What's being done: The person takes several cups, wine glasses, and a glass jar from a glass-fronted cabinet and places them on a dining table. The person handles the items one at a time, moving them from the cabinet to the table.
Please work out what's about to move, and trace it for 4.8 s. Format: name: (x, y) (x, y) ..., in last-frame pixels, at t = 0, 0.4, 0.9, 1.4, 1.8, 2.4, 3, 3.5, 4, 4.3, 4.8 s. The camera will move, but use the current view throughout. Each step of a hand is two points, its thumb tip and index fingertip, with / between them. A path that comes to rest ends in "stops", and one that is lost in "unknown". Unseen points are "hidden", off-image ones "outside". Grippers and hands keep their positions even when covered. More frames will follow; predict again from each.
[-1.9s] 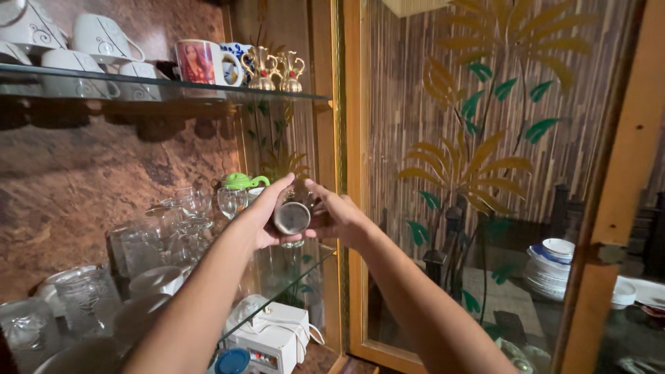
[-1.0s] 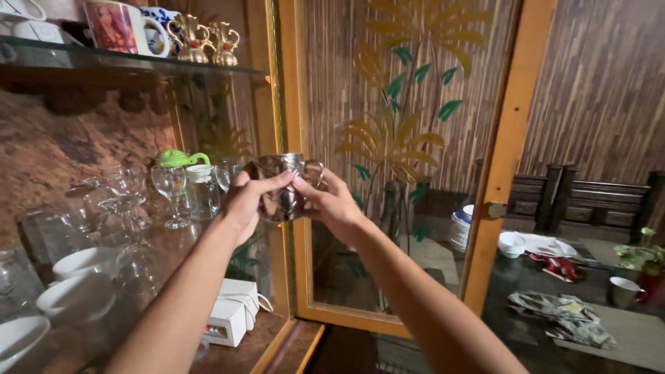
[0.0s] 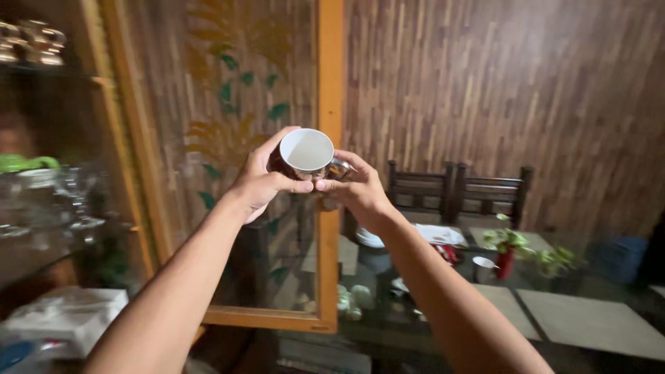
shiny metallic mug with white interior: (306, 160) (388, 163) (440, 150) (451, 164) (456, 183) (461, 218) (471, 249) (473, 264) stops
left hand: (308, 188)/(305, 132) (402, 156)/(397, 143) (447, 134)/(445, 142) (459, 149)/(454, 156) (461, 180)/(456, 172) (462, 218)/(462, 204) (469, 244)/(471, 235) (472, 261)/(471, 249) (472, 265)/(470, 252) stops
right hand: (320, 183)/(325, 154) (411, 159)/(407, 154) (456, 139)/(452, 146) (469, 147)/(464, 160) (470, 164)/(466, 175) (472, 209)/(471, 213) (480, 244)/(483, 247) (481, 258)/(484, 260) (483, 257)/(486, 260) (484, 255)/(487, 261) (495, 263)/(495, 267)

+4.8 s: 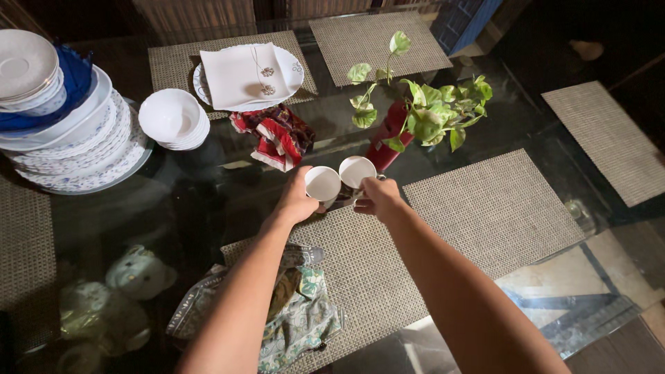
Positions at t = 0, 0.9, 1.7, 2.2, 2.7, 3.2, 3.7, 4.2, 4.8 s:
shiny metallic mug with white interior: (322, 188) (318, 188) (306, 175) stops
left hand: (318, 205)/(312, 169) (316, 206)/(307, 168) (255, 109)/(253, 107) outside unknown
right hand: (362, 183)/(361, 187) (361, 184)/(361, 189) (344, 91)/(354, 107) outside unknown

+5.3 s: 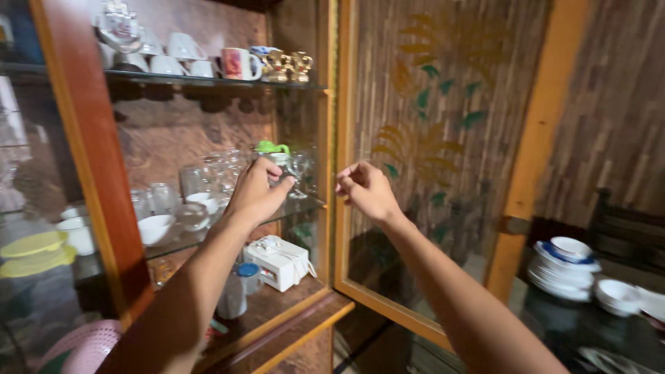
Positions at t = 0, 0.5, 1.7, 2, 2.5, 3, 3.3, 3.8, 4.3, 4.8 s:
clear stemmed wine glass: hidden (234, 203) (234, 203) (233, 196) (245, 184) (272, 155) (286, 169) (290, 174) (313, 162) (354, 151)
left hand: (291, 179)/(276, 172) (241, 163)/(228, 157) (231, 164)/(227, 165) (229, 166)/(232, 172) (243, 155)/(246, 159) (272, 150)/(275, 145) (275, 169)/(280, 164) (271, 172)/(276, 164) (290, 174)/(297, 167) (329, 143)/(337, 139)
right hand: (344, 178)/(344, 177) (287, 162)/(286, 162) (247, 168)/(245, 169) (243, 173)/(239, 171) (259, 157)/(257, 159) (306, 148)/(298, 165) (312, 153)/(308, 176) (301, 157)/(294, 162) (320, 147)/(325, 154) (348, 143)/(373, 137)

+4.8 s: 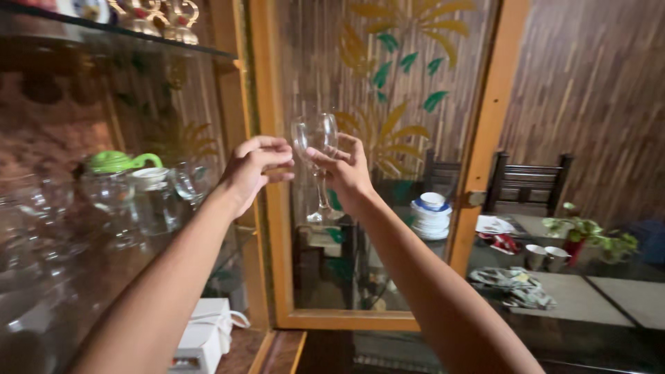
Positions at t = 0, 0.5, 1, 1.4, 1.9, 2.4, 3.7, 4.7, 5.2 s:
clear stemmed wine glass: (317, 161) (419, 148) (511, 152) (543, 157) (578, 151) (612, 161) outside outside outside
left hand: (287, 155)/(288, 146) (409, 136)/(404, 123) (506, 147)/(498, 127) (547, 159)/(537, 123) (574, 149)/(580, 121) (611, 155)/(618, 129) outside outside outside
right hand: (314, 150)/(335, 137) (427, 138)/(437, 124) (526, 151)/(539, 129) (555, 163)/(569, 135) (584, 160)/(602, 131) (624, 160)/(640, 141) outside outside outside

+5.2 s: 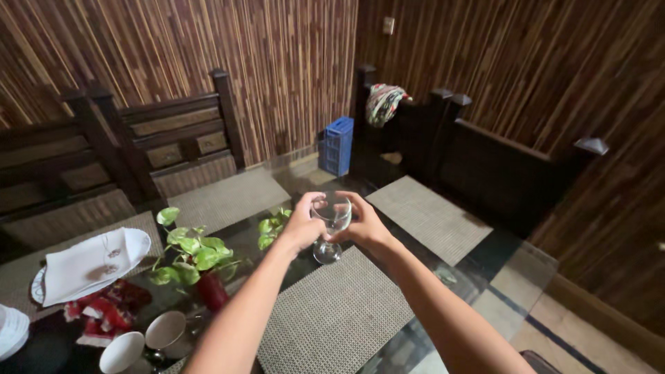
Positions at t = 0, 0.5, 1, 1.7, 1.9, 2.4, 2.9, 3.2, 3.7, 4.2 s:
clear stemmed wine glass: (330, 223) (349, 240) (344, 237) (349, 231) (349, 231) (350, 234) (341, 247) stops
left hand: (326, 232)/(324, 196) (341, 240)/(344, 222) (340, 235)/(341, 222) (342, 230)/(343, 218) (343, 230)/(344, 219) (345, 231)/(338, 219) (297, 194)/(299, 184) (265, 158)/(265, 155) (157, 104)/(158, 128) outside
right hand: (333, 241)/(335, 196) (351, 253)/(351, 219) (348, 249)/(349, 219) (350, 243)/(350, 218) (350, 241)/(352, 217) (352, 249)/(355, 220) (337, 192)/(339, 176) (304, 154)/(303, 150) (223, 104)/(236, 130) outside/(4, 204)

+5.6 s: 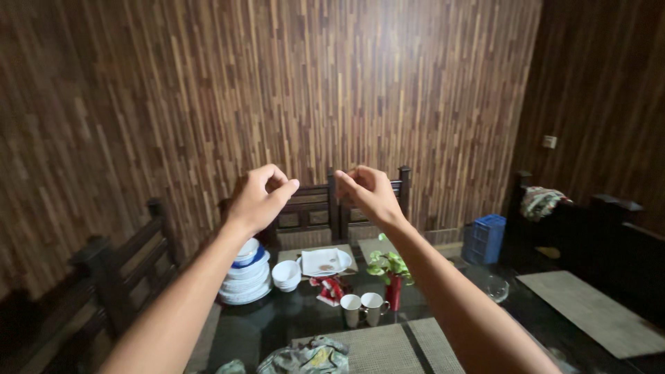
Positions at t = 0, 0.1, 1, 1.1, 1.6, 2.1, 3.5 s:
left hand: (297, 182)/(289, 189) (281, 182)/(271, 191) outside outside unknown
right hand: (342, 173)/(342, 183) (330, 174)/(331, 187) outside outside unknown

